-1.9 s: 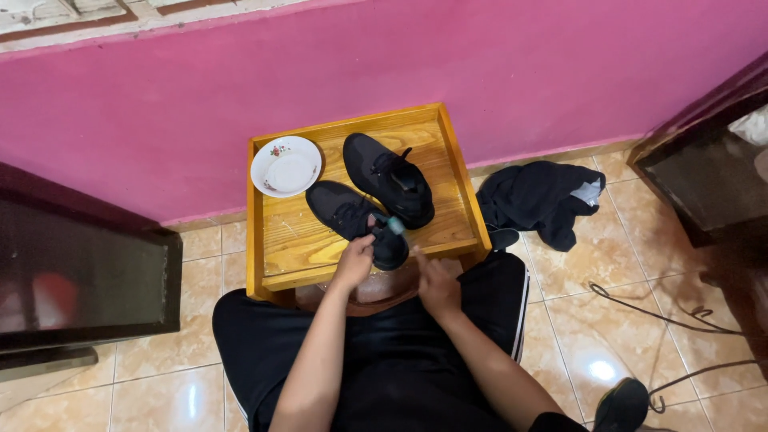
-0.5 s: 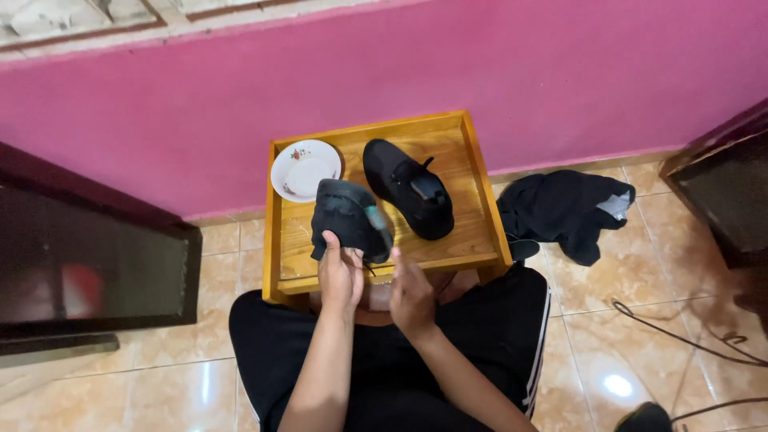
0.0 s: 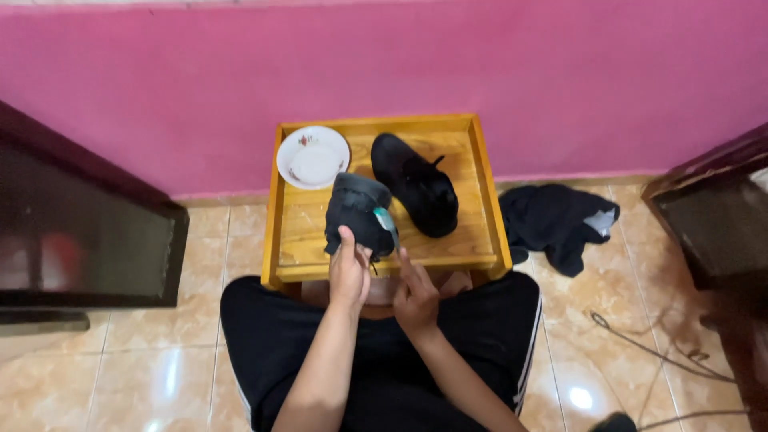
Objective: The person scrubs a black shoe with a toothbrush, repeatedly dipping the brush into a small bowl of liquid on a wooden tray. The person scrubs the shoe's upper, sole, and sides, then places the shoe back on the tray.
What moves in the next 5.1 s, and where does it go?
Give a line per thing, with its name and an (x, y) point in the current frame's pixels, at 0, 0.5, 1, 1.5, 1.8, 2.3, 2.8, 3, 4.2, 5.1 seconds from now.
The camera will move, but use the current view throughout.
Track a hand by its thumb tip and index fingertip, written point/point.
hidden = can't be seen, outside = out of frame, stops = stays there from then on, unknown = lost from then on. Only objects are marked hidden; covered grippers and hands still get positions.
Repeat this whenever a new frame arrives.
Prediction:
black sneaker: (359, 216) (359, 219) (357, 213) (363, 217) (373, 215) (382, 217) (379, 214) (385, 216) (376, 217) (375, 218)
green toothbrush: (392, 234) (393, 234) (379, 227) (392, 239) (398, 232) (403, 223) (406, 243) (409, 234) (410, 233) (406, 224)
left hand: (339, 230)/(358, 248) (342, 234)/(362, 240) (339, 226)/(356, 243) (348, 225)/(364, 254) (361, 231)/(372, 258) (370, 236)/(383, 254) (364, 240)/(380, 242) (373, 238)/(387, 237) (362, 234)/(376, 244) (362, 228)/(373, 248)
right hand: (403, 270)/(399, 246) (407, 268)/(401, 244) (401, 266)/(390, 246) (408, 274)/(400, 256) (412, 273)/(404, 256) (418, 265)/(411, 243) (416, 273)/(411, 253) (422, 267)/(417, 245) (425, 271)/(417, 250) (420, 265)/(414, 250)

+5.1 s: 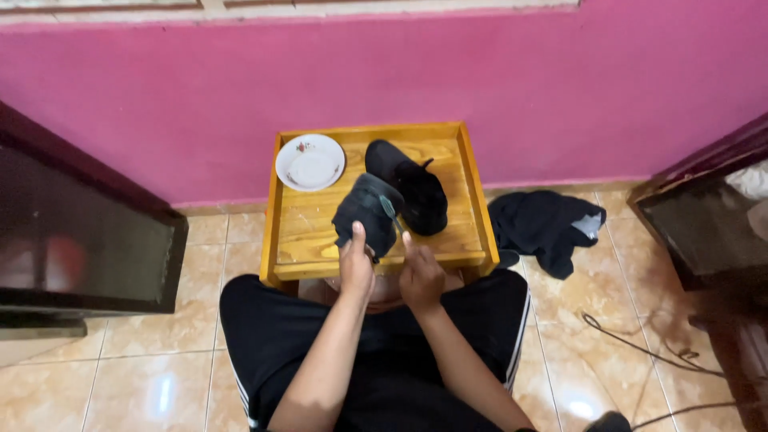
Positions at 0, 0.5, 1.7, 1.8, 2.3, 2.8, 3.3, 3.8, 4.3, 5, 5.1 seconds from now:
black sneaker: (367, 216) (355, 216) (366, 215) (366, 214) (356, 216) (349, 218) (343, 218) (344, 216) (359, 218) (370, 220) (372, 221)
green toothbrush: (396, 221) (385, 244) (392, 227) (392, 240) (402, 228) (399, 236) (380, 246) (373, 244) (410, 226) (411, 232) (388, 259)
left hand: (355, 226)/(366, 245) (338, 219)/(349, 241) (355, 224)/(366, 242) (354, 226)/(365, 246) (341, 222)/(353, 247) (315, 243)/(343, 219) (319, 252)/(337, 224) (326, 246)/(347, 240) (358, 225)/(360, 212) (383, 245)/(385, 236) (385, 246)/(387, 243)
right hand: (411, 259)/(404, 244) (395, 272)/(391, 255) (404, 260)/(399, 245) (402, 271)/(397, 257) (412, 264)/(410, 243) (405, 278)/(408, 252) (399, 284)/(398, 260) (394, 281)/(390, 259) (426, 265)/(423, 238) (425, 272)/(415, 257) (422, 278)/(412, 257)

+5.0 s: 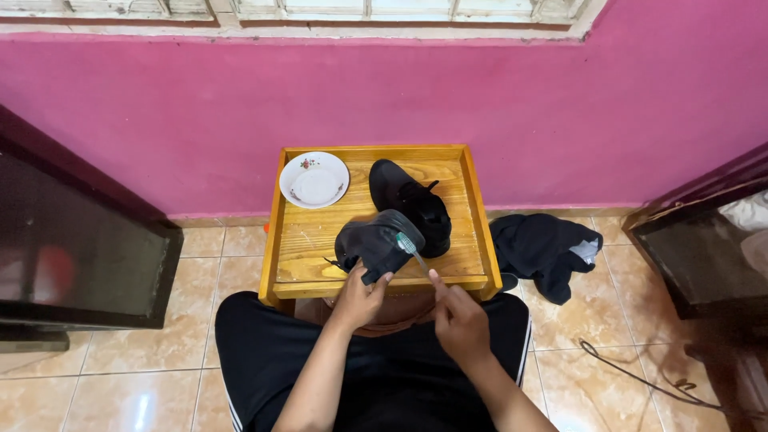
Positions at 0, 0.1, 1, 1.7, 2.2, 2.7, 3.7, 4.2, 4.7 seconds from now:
black sneaker: (377, 244) (378, 244) (384, 248) (383, 248) (380, 253) (336, 289) (332, 290) (338, 290) (347, 281)
green toothbrush: (419, 258) (394, 285) (411, 272) (418, 268) (426, 271) (366, 318) (359, 300) (348, 301) (360, 314)
left hand: (389, 270)/(391, 260) (391, 271)/(392, 267) (395, 278)/(398, 267) (394, 279)/(397, 267) (397, 277)/(392, 274) (305, 311)/(311, 294) (298, 303)/(306, 292) (299, 289)/(308, 279) (317, 270)/(322, 271)
right hand: (432, 300)/(423, 284) (429, 305)/(419, 284) (440, 305)/(428, 285) (444, 307)/(433, 285) (445, 307)/(440, 282) (399, 339)/(387, 317) (385, 336)/(374, 312) (380, 329)/(366, 305) (402, 333)/(382, 317)

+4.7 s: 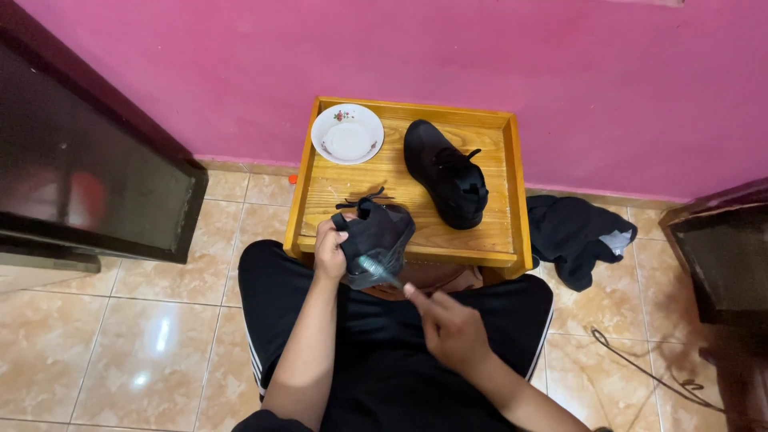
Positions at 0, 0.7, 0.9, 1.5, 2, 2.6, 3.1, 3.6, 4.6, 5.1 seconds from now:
black sneaker: (374, 242) (349, 238) (333, 229) (350, 214) (356, 202) (356, 205) (342, 199) (349, 206) (358, 208) (361, 208)
green toothbrush: (388, 277) (421, 248) (400, 249) (398, 144) (364, 130) (367, 131) (375, 137) (411, 209) (406, 207) (394, 215)
left hand: (345, 227)/(350, 229) (307, 230)/(311, 223) (284, 220)/(287, 210) (332, 235)/(314, 211) (354, 248)/(338, 246) (347, 250)/(333, 247) (315, 229)/(312, 222) (376, 211)/(364, 185) (353, 203)/(356, 180) (356, 203)/(358, 180)
right hand: (429, 302)/(410, 283) (433, 281)/(429, 258) (414, 283)/(411, 259) (407, 167)/(404, 148) (380, 143)/(375, 133) (384, 143)/(378, 136) (392, 156)/(386, 147) (423, 232)/(417, 214) (433, 228)/(421, 224) (424, 233)/(415, 229)

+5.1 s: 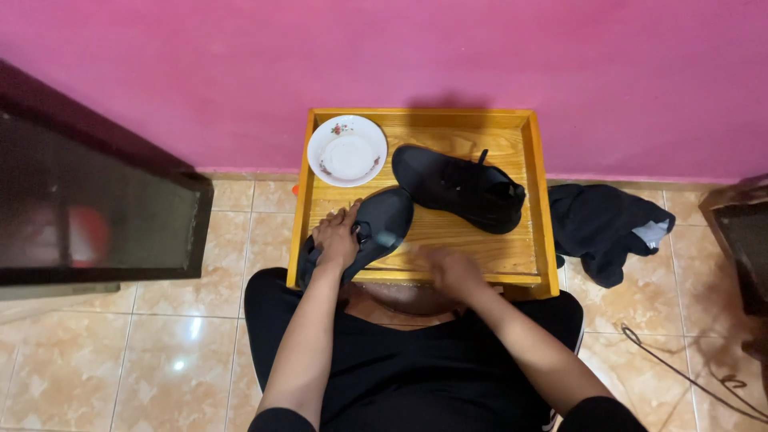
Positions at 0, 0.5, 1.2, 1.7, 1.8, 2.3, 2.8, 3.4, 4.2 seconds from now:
black sneaker: (364, 234) (361, 238) (362, 235) (361, 233) (361, 234) (361, 236) (361, 235) (355, 233) (363, 266)
green toothbrush: (400, 244) (402, 247) (393, 251) (403, 237) (396, 246) (397, 257) (401, 247) (394, 246) (413, 231)
left hand: (358, 229)/(359, 203) (357, 228)/(358, 203) (355, 229)/(359, 200) (355, 229)/(360, 201) (356, 229)/(360, 201) (355, 231)/(360, 203) (355, 231)/(360, 202) (341, 262)/(322, 253) (384, 307)/(383, 299)
right hand: (433, 264)/(423, 258) (439, 268)/(429, 263) (430, 263)/(423, 259) (440, 256)/(424, 244) (434, 262)/(419, 250) (434, 270)/(424, 261) (436, 268)/(426, 258) (428, 272)/(415, 259) (437, 268)/(423, 242)

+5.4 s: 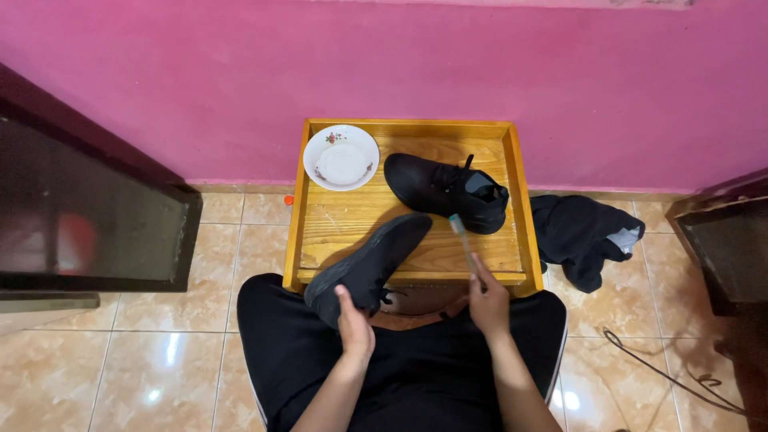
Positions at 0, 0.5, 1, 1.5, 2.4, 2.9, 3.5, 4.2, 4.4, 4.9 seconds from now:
black sneaker: (360, 271) (309, 252) (299, 247) (312, 251) (311, 261) (321, 266) (324, 276) (319, 279) (320, 280) (313, 283)
green toothbrush: (466, 244) (382, 175) (360, 168) (365, 153) (354, 161) (370, 165) (386, 238) (343, 275) (372, 254) (344, 276)
left hand: (336, 291)/(355, 290) (308, 268)/(303, 255) (298, 265)/(299, 248) (282, 266)/(307, 256) (301, 273)/(309, 267) (323, 294)/(311, 280) (336, 300)/(330, 283) (339, 308)/(344, 308) (339, 315)/(340, 315) (329, 315)/(331, 311)
right hand: (474, 277)/(474, 254) (402, 198)/(392, 180) (377, 191)/(366, 173) (380, 184)/(371, 163) (374, 194)/(367, 170) (387, 202)/(379, 179) (404, 284)/(393, 255) (372, 311)/(360, 288) (393, 302)/(378, 274) (379, 310)/(364, 287)

